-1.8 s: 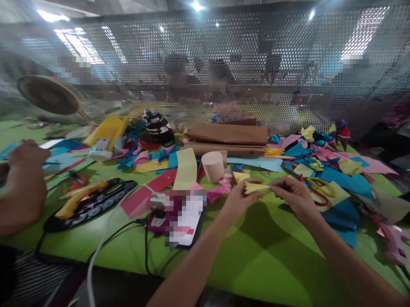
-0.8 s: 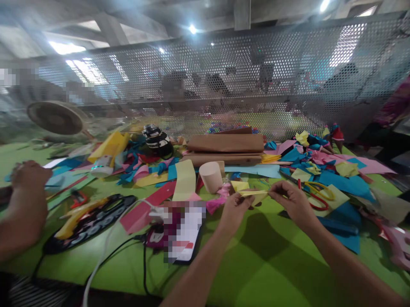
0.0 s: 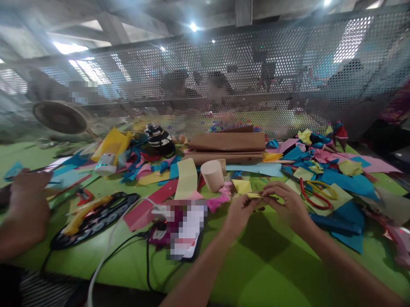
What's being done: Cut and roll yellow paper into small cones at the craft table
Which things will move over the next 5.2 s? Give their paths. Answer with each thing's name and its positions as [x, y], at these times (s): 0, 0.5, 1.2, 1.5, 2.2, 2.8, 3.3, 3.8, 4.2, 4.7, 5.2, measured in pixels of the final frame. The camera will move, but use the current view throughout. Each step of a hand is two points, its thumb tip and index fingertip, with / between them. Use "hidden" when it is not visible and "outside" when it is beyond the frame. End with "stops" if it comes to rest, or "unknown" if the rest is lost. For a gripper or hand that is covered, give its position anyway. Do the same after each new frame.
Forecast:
folded yellow paper: [254, 196] [255, 198] [253, 193] [253, 194] [253, 196] [253, 196] [257, 187] [264, 189] [267, 187] [267, 187] [265, 200]
left hand: [262, 199]/[265, 196] [262, 199]/[264, 200] [254, 193]/[256, 192] [251, 191]/[255, 191] [248, 188]/[252, 189] [252, 191]/[253, 190] [257, 194]/[261, 199] [261, 197]/[261, 205] [261, 198]/[261, 207] [260, 197]/[264, 207] [263, 203]/[260, 206]
right hand: [265, 196]/[263, 198] [265, 197]/[265, 201] [264, 196]/[265, 198] [263, 198]/[265, 202] [265, 197]/[267, 202] [260, 204]/[264, 206] [262, 197]/[265, 195] [270, 190]/[274, 193] [273, 187]/[279, 192] [274, 187]/[280, 191] [269, 197]/[265, 192]

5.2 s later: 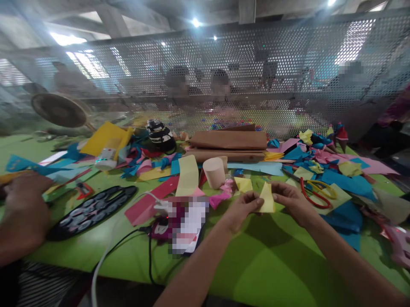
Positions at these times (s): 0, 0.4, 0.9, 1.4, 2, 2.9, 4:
folded yellow paper: [267, 198] [267, 193] [267, 193] [266, 194] [266, 196] [258, 193] [258, 192]
right hand: [272, 194]/[267, 190] [266, 194]/[267, 197] [270, 191]/[269, 183] [272, 191]/[272, 190] [269, 192]/[268, 187] [272, 197]/[269, 196] [268, 192]/[271, 199]

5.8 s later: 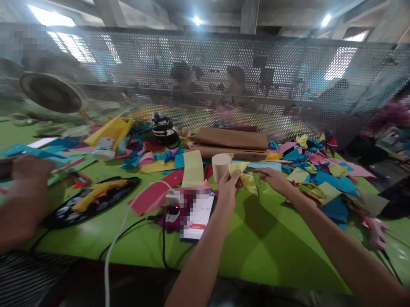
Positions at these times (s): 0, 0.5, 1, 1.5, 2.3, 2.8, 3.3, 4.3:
folded yellow paper: [238, 168] [241, 169] [246, 170] [255, 180] [258, 182] stops
yellow paper triangle: [249, 182] [254, 184] [259, 187] [261, 185] [260, 189] [258, 188] hidden hidden
left hand: [241, 171]/[238, 176] [241, 177]/[242, 182] [246, 177]/[243, 174] [256, 184]/[254, 181] [256, 182]/[256, 182] [253, 182]/[250, 180] [260, 185]/[257, 185] [263, 184]/[262, 185]
right hand: [259, 174]/[253, 173] [255, 189]/[253, 179] [259, 188]/[260, 188] [261, 185]/[262, 187] [264, 183]/[267, 190] [264, 183]/[265, 182] [268, 186]/[267, 186] [266, 182]/[265, 180]

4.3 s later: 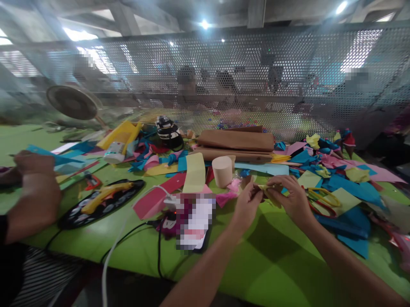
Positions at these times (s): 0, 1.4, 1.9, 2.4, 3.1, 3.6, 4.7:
folded yellow paper: [263, 189] [264, 190] [269, 187] [270, 188] [273, 194] [269, 185] [270, 191]
left hand: [265, 191]/[264, 192] [266, 190]/[266, 194] [264, 189]/[266, 190] [262, 187]/[263, 187] [267, 196]/[268, 201] [261, 188]/[263, 190] [265, 193]/[267, 195]

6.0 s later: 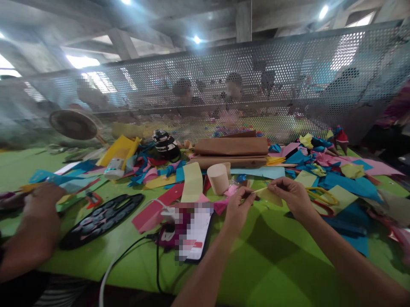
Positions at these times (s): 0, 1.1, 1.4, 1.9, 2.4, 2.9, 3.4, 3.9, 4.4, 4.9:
folded yellow paper: [266, 194] [260, 192] [259, 191] [258, 190] [255, 189] [247, 183] [257, 190] [257, 190] [257, 190] [261, 192]
left hand: [256, 194]/[256, 196] [254, 192]/[255, 198] [252, 191]/[254, 196] [250, 188]/[254, 199] [247, 188]/[251, 198] [247, 187]/[246, 190] [260, 195]/[258, 193] [260, 196]/[258, 193] [257, 195]/[257, 196] [257, 194]/[255, 202]
right hand: [269, 186]/[270, 188] [263, 197]/[265, 197] [262, 197]/[263, 194] [264, 193]/[263, 185] [265, 190]/[264, 186] [274, 208]/[273, 208] [264, 195]/[269, 200] [266, 193]/[267, 196] [311, 202]/[307, 195] [313, 193]/[306, 176]

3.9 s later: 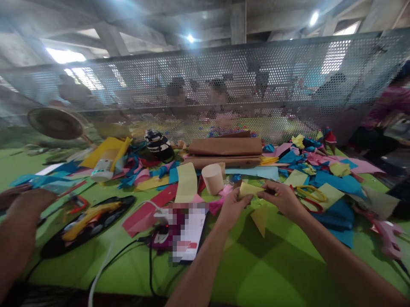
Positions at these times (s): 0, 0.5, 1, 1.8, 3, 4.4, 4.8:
folded yellow paper: [250, 189] [251, 189] [254, 191] [256, 193] [259, 197] [262, 203] [263, 203]
red-handled scissors: [308, 199] [308, 199] [302, 195] [281, 222] [278, 222] [269, 223] [267, 226]
left hand: [254, 195]/[252, 193] [251, 194]/[251, 195] [251, 193]/[249, 201] [253, 196]/[251, 203] [256, 198]/[253, 206] [255, 199]/[257, 205] [255, 197]/[257, 206]
right hand: [259, 192]/[260, 195] [302, 199]/[299, 193] [304, 191]/[297, 175] [292, 218]/[279, 202] [287, 224]/[277, 213] [287, 225]/[276, 206] [283, 224]/[275, 210]

